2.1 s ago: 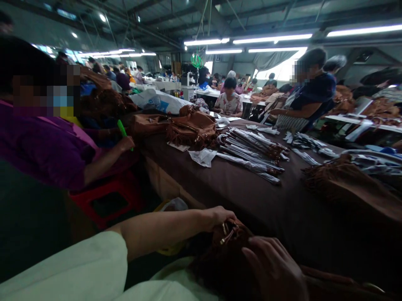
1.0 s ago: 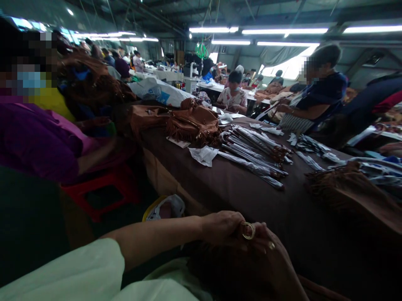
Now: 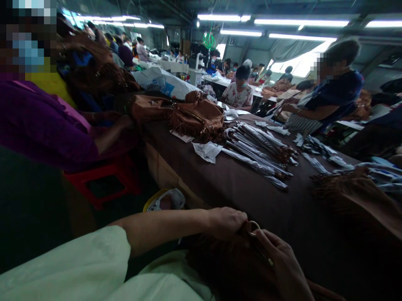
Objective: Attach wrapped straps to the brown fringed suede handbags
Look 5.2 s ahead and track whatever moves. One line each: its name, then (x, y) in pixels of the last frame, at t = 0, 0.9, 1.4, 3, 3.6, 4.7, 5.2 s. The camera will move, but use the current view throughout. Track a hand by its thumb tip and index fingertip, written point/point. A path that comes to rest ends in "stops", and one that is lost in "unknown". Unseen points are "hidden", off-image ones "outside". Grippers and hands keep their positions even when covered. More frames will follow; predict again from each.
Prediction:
brown fringed suede handbag: (226, 268) (227, 265) (226, 262) hidden (221, 220) (221, 220) (227, 250)
strap wrapped in white plastic: (256, 168) (256, 168) (256, 168) (228, 153) (270, 197) (321, 228) (267, 218)
right hand: (255, 231)/(251, 234) (250, 238)/(246, 225) (247, 235)/(244, 222) (226, 152)/(229, 152) (239, 180)/(245, 187) (255, 185)/(250, 181) (264, 219)/(259, 219)

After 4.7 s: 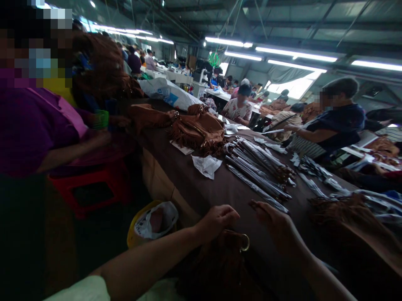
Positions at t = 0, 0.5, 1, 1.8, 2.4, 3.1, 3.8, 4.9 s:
brown fringed suede handbag: (220, 268) (227, 295) (225, 296) (222, 283) (222, 281) (222, 287) (223, 291) (227, 299)
strap wrapped in white plastic: (327, 268) (267, 249) (251, 254) (244, 248) (252, 264) (244, 247) (241, 243) (305, 293)
left hand: (239, 216)/(240, 220) (246, 260)/(249, 239) (241, 251)/(244, 241) (241, 245)/(245, 235) (241, 245)/(244, 236) (251, 271)/(245, 246) (247, 249)/(240, 244) (246, 263)/(238, 254)
right hand: (257, 211)/(251, 206) (267, 254)/(261, 252) (255, 259)/(252, 265) (246, 250)/(249, 263) (245, 246)/(247, 258) (245, 249)/(252, 269) (244, 243)/(248, 261) (241, 251)/(249, 271)

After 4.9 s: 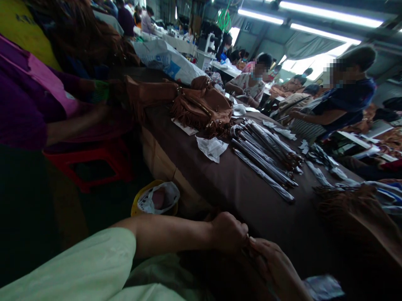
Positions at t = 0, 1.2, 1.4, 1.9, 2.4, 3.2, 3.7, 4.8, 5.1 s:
brown fringed suede handbag: (229, 276) outside outside outside outside outside outside outside outside
strap wrapped in white plastic: (320, 287) (304, 291) (283, 270) (288, 264) outside (247, 295) (234, 279) (221, 277) (215, 275)
left hand: (249, 245)/(241, 236) (250, 258)/(251, 248) (250, 258)/(246, 241) (251, 244)/(245, 232) outside outside outside outside/(290, 299) outside/(284, 289)
right hand: (247, 237)/(253, 254) (236, 228)/(242, 215) (283, 250)/(277, 237) outside outside outside outside outside/(298, 284) (289, 297)/(291, 283)

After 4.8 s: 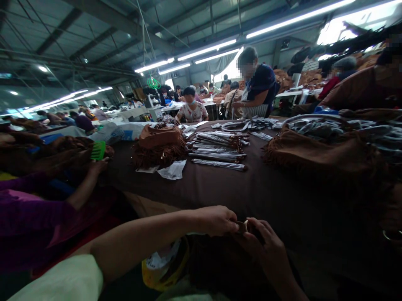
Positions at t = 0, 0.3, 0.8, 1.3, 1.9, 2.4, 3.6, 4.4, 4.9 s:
brown fringed suede handbag: (223, 268) (222, 267) (222, 267) (223, 268) (223, 272) (222, 273) (218, 273) stops
strap wrapped in white plastic: (173, 249) (168, 251) (171, 252) (164, 254) (165, 259) (163, 260) hidden hidden hidden
left hand: (238, 230)/(235, 234) (240, 231)/(232, 231) (243, 231)/(233, 229) (237, 239)/(232, 237) (232, 241)/(231, 240) (232, 242)/(227, 243) (240, 240)/(235, 241) (242, 239)/(235, 240) (243, 234)/(237, 237)
right hand: (247, 232)/(246, 222) (242, 235)/(242, 224) (246, 235)/(241, 224) (242, 235)/(238, 225) (241, 237)/(237, 225) (239, 237)/(236, 225) (234, 233)/(237, 241) (237, 237)/(238, 245) (238, 233)/(240, 242)

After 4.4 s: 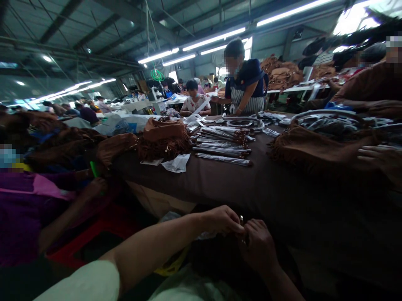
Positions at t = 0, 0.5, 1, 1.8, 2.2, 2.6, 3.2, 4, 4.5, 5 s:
brown fringed suede handbag: (223, 266) (222, 264) (221, 260) (221, 264) (223, 268) (222, 266) (232, 267) (233, 264) (234, 264) (231, 263)
left hand: (247, 232)/(239, 232) (248, 226)/(241, 229) (243, 229)/(237, 230) (249, 231)/(234, 232) (246, 238)/(236, 239) (249, 223)/(237, 227) (248, 230)/(249, 226) (247, 229)/(248, 224) (238, 210)/(238, 210) (246, 233)/(247, 226)
right hand: (241, 229)/(242, 237) (242, 226)/(243, 234) (239, 226)/(240, 234) (235, 237)/(238, 229) (239, 236)/(239, 240) (242, 226)/(250, 236) (259, 243)/(257, 233) (253, 234)/(254, 230) (253, 237)/(255, 231) (252, 238)/(253, 230)

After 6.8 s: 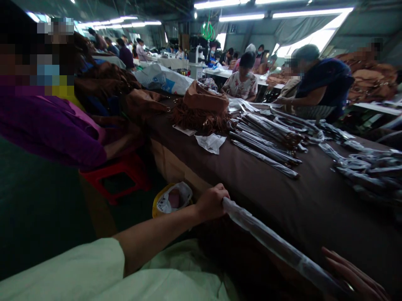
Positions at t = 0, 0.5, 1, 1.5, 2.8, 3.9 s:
brown fringed suede handbag: (254, 266) (268, 270) (265, 261) (267, 265) (270, 262) (263, 258)
strap wrapped in white plastic: (280, 247) (343, 247) (337, 250) (351, 257) (354, 274) (358, 277)
left hand: (233, 205)/(230, 202) (275, 200)/(257, 198) (275, 197)/(257, 197) (274, 236)/(271, 220) (279, 247)/(277, 240) (278, 236)/(274, 236)

